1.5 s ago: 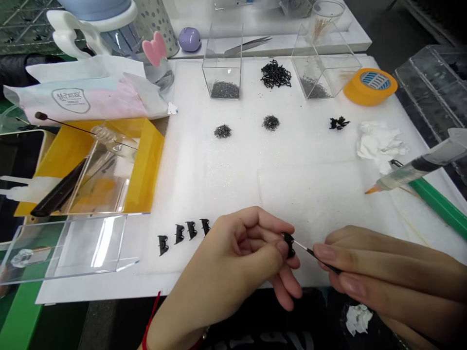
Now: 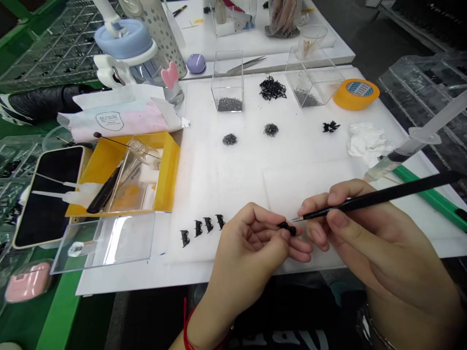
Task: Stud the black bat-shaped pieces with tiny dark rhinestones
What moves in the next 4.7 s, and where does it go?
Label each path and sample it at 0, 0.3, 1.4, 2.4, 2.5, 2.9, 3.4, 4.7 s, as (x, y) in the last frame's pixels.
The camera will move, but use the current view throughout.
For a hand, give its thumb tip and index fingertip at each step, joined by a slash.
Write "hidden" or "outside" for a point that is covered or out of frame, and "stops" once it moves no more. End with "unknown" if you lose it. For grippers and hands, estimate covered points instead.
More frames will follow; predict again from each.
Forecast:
black tweezers: (379, 196) (381, 208) (366, 198) (355, 200) (368, 205) (402, 146) (279, 92) (358, 99)
black bat-shaped piece: (287, 228) (287, 228) (288, 231) (287, 233) (284, 234) (277, 239) (280, 231) (273, 232)
left hand: (296, 231)/(284, 229) (295, 233)/(281, 230) (297, 233)/(281, 230) (302, 236)/(282, 230) (301, 236)/(275, 227) (301, 243)/(271, 226) (282, 231)/(270, 221) (276, 233)/(268, 224)
right hand: (327, 215)/(330, 210) (324, 227)/(342, 225) (311, 219)/(323, 213) (311, 218)/(317, 213) (312, 227)/(318, 216) (300, 179)/(308, 158) (245, 118)/(251, 117) (278, 124)/(285, 128)

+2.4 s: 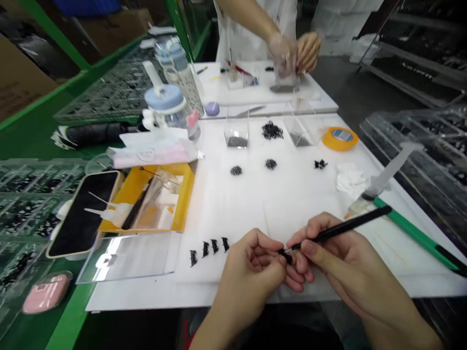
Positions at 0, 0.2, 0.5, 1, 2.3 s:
black tweezers: (339, 229) (350, 235) (360, 192) (278, 141) (331, 155)
black bat-shaped piece: (285, 256) (282, 257) (277, 261) (280, 254) (273, 254)
left hand: (297, 259)/(281, 252) (296, 259)/(275, 250) (295, 264)/(272, 249) (281, 254)/(271, 245) (275, 255)/(269, 246)
right hand: (305, 243)/(310, 239) (306, 252)/(312, 242) (293, 209)/(300, 193) (251, 156)/(256, 155) (276, 167)/(283, 167)

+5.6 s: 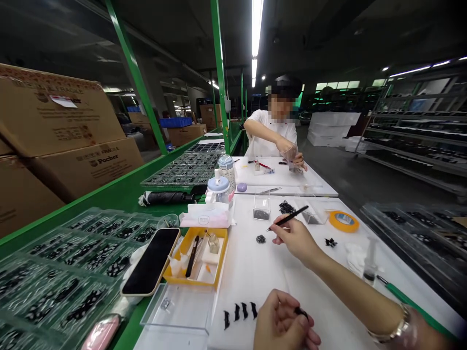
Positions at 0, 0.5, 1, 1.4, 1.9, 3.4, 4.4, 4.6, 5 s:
black tweezers: (288, 218) (282, 225) (282, 225) (285, 222) (313, 259) (365, 291) (362, 288) (355, 284) (354, 287)
right hand: (271, 222)/(271, 222) (266, 229)/(267, 232) (267, 229)/(268, 232) (268, 227)/(269, 228) (297, 262)/(297, 262) (325, 288)/(326, 292) (332, 295)/(330, 297) (328, 294)/(326, 299) (326, 296)/(322, 300)

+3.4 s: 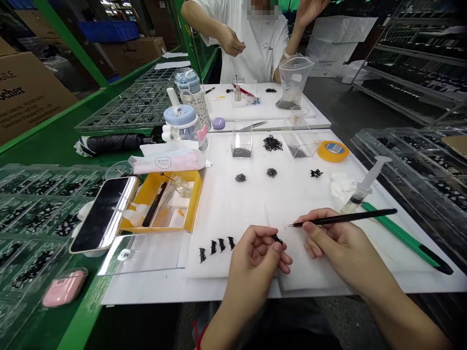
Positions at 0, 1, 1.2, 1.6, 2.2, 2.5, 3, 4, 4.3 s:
black tweezers: (343, 218) (344, 216) (337, 214) (334, 217) stops
right hand: (302, 220)/(300, 222) (309, 227)/(305, 227) (305, 226)/(301, 230) (303, 229)/(297, 231) stops

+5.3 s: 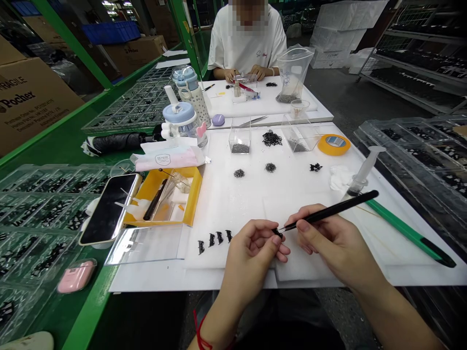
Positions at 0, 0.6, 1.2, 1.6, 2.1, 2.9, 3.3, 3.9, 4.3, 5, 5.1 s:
black tweezers: (330, 211) (395, 235) (359, 132) (334, 138) (306, 145) stops
black bat-shaped piece: (278, 233) (300, 224) (313, 168) (313, 168) hidden hidden hidden hidden hidden hidden hidden
black bat-shaped piece: (229, 235) (229, 235) (249, 241) (265, 245) (290, 251) (282, 237) stops
left hand: (283, 235)/(279, 229) (291, 251)/(275, 221) (222, 238)/(231, 232) (219, 251)/(242, 242) (294, 261)/(294, 252) (283, 240)/(282, 234) (283, 240)/(282, 234) stops
right hand: (297, 222)/(292, 221) (319, 238)/(314, 226) (339, 139)/(338, 141) unknown

